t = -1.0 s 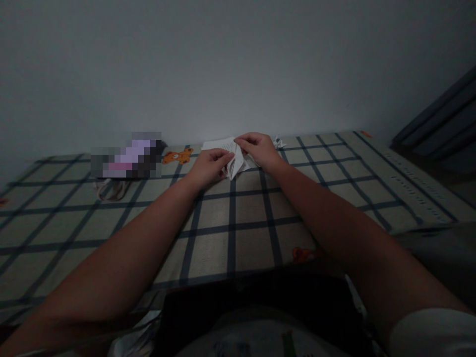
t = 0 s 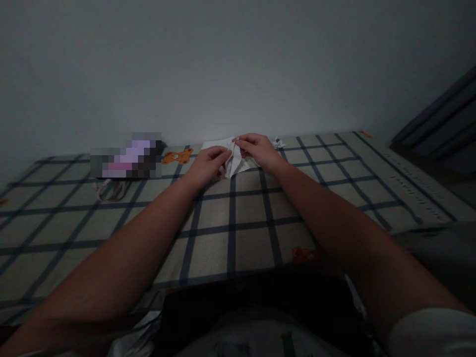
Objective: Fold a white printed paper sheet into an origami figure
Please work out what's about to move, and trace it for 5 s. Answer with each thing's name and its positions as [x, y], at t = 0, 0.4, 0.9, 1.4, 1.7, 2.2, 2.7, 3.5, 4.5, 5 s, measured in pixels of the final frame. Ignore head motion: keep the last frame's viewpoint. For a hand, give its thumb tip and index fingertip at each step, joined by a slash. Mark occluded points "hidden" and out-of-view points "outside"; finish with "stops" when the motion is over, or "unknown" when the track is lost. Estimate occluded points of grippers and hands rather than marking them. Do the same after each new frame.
folded white paper origami: [234, 161] [235, 160] [235, 162] [235, 162] [228, 153] [230, 152] [228, 152] [234, 152] stops
left hand: [233, 154]/[232, 159] [233, 154]/[232, 159] [234, 156]/[232, 162] [235, 156]/[232, 162] [226, 143]/[226, 149] [227, 145]/[227, 145] [226, 145]/[223, 142] [233, 152]/[224, 133] stops
right hand: [234, 142]/[233, 143] [235, 140]/[231, 140] [233, 143]/[236, 150] [234, 139]/[238, 148] [229, 145]/[232, 145] [232, 144]/[237, 146] [231, 147]/[238, 147] [232, 144]/[240, 146] [235, 141]/[245, 143] [235, 141]/[245, 143]

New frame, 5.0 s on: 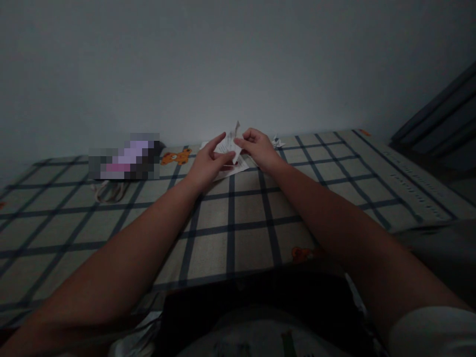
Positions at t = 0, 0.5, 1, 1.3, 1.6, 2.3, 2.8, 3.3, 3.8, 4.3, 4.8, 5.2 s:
folded white paper origami: [235, 150] [226, 159] [225, 160] [224, 159] [229, 155] [227, 154] [225, 155] [221, 155] [220, 156] [218, 159] stops
left hand: [233, 153]/[224, 134] [225, 146]/[225, 145] [223, 145]/[223, 146] [219, 138]/[219, 137] [226, 148]/[219, 135] [227, 148]/[222, 157] [226, 147]/[219, 156] [224, 143]/[218, 152] [221, 142]/[215, 152] [210, 135]/[208, 148] [203, 133]/[204, 141] [213, 136]/[209, 141]
right hand: [233, 140]/[244, 143] [226, 156]/[232, 154] [225, 157]/[233, 157] [225, 154]/[231, 154] [229, 145]/[233, 138] [228, 146]/[231, 153] [226, 152]/[231, 158] [223, 154]/[229, 164] [224, 159]/[228, 166] [224, 164]/[228, 170] [223, 167]/[227, 173] [221, 160]/[230, 169]

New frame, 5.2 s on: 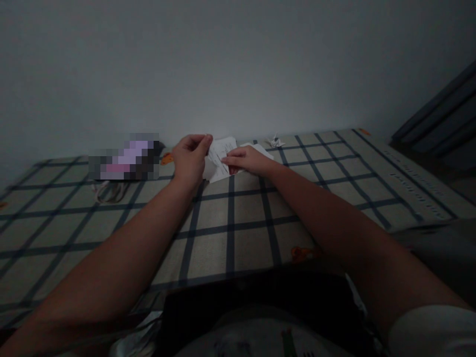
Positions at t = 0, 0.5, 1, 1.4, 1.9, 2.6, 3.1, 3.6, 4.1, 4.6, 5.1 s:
folded white paper origami: [219, 162] [230, 155] [233, 163] [233, 163] [231, 158] [221, 155] [223, 156] [224, 158] [229, 156] [230, 157] [229, 153]
left hand: [212, 136]/[208, 141] [227, 147]/[225, 152] [233, 157]/[228, 163] [231, 160]/[224, 164] [229, 153]/[223, 157] [222, 148]/[223, 147] [225, 152]/[225, 151] [228, 153]/[226, 155] [231, 158]/[230, 158] [230, 158]/[224, 163] [229, 152]/[223, 160]
right hand: [221, 160]/[229, 169] [228, 143]/[233, 152] [226, 149]/[230, 153] [230, 136]/[232, 149] [235, 131]/[227, 142] [227, 155]/[223, 150] [228, 155]/[224, 152] [228, 153]/[230, 152] [231, 151]/[234, 151] [231, 151]/[232, 146] [229, 147]/[233, 152]

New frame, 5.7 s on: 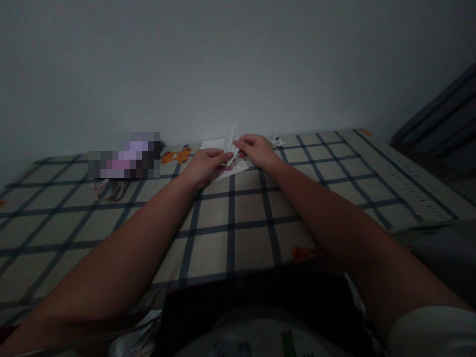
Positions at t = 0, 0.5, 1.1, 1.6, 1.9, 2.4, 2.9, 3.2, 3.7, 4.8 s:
left hand: [234, 155]/[230, 161] [234, 158]/[230, 162] [234, 159]/[231, 158] [232, 155]/[222, 160] [232, 156]/[226, 158] [232, 152]/[228, 155] [230, 151]/[226, 152] [227, 149]/[224, 150] [223, 146]/[216, 150] [223, 145]/[220, 152]
right hand: [233, 141]/[239, 150] [233, 141]/[240, 150] [235, 139]/[241, 148] [231, 145]/[237, 154] [232, 144]/[238, 156] [229, 144]/[236, 155] [229, 153]/[235, 160] [228, 155]/[234, 161] [230, 152]/[235, 156] [229, 155]/[231, 147]

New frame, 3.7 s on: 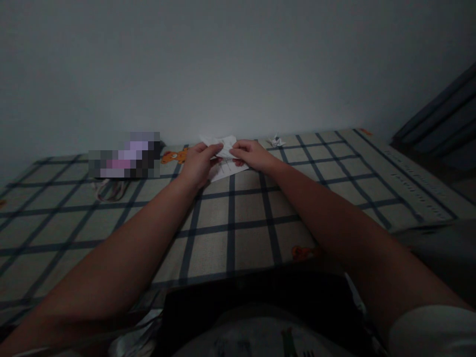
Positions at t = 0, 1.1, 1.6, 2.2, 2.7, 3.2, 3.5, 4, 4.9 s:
left hand: [224, 146]/[216, 150] [223, 145]/[220, 152] [225, 147]/[223, 154] [226, 147]/[226, 152] stops
right hand: [231, 151]/[235, 156] [230, 154]/[232, 147] [229, 156]/[229, 154] [230, 156]/[228, 148] [230, 155]/[227, 150] [229, 157]/[227, 154] [229, 157]/[229, 156] [230, 155]/[231, 155] [231, 147]/[232, 148]

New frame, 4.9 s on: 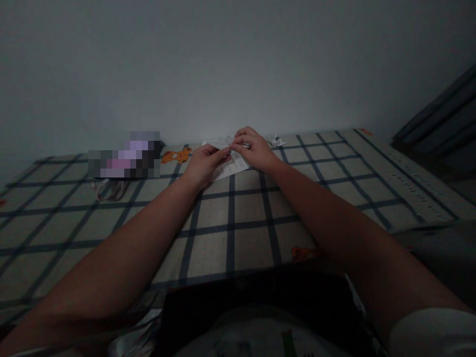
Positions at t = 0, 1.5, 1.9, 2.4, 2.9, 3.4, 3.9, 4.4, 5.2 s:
left hand: [231, 149]/[228, 152] [228, 147]/[223, 149] [225, 148]/[217, 153] [230, 148]/[226, 152] [230, 148]/[225, 155] [228, 149]/[223, 157] [228, 147]/[224, 154] [227, 148]/[224, 154] [221, 142]/[218, 150]
right hand: [231, 147]/[232, 148] [228, 149]/[230, 147] [226, 153]/[232, 156] [229, 146]/[235, 155] [231, 146]/[238, 152] [229, 149]/[237, 154] [227, 148]/[234, 155] [227, 155]/[236, 161] [226, 158]/[235, 163]

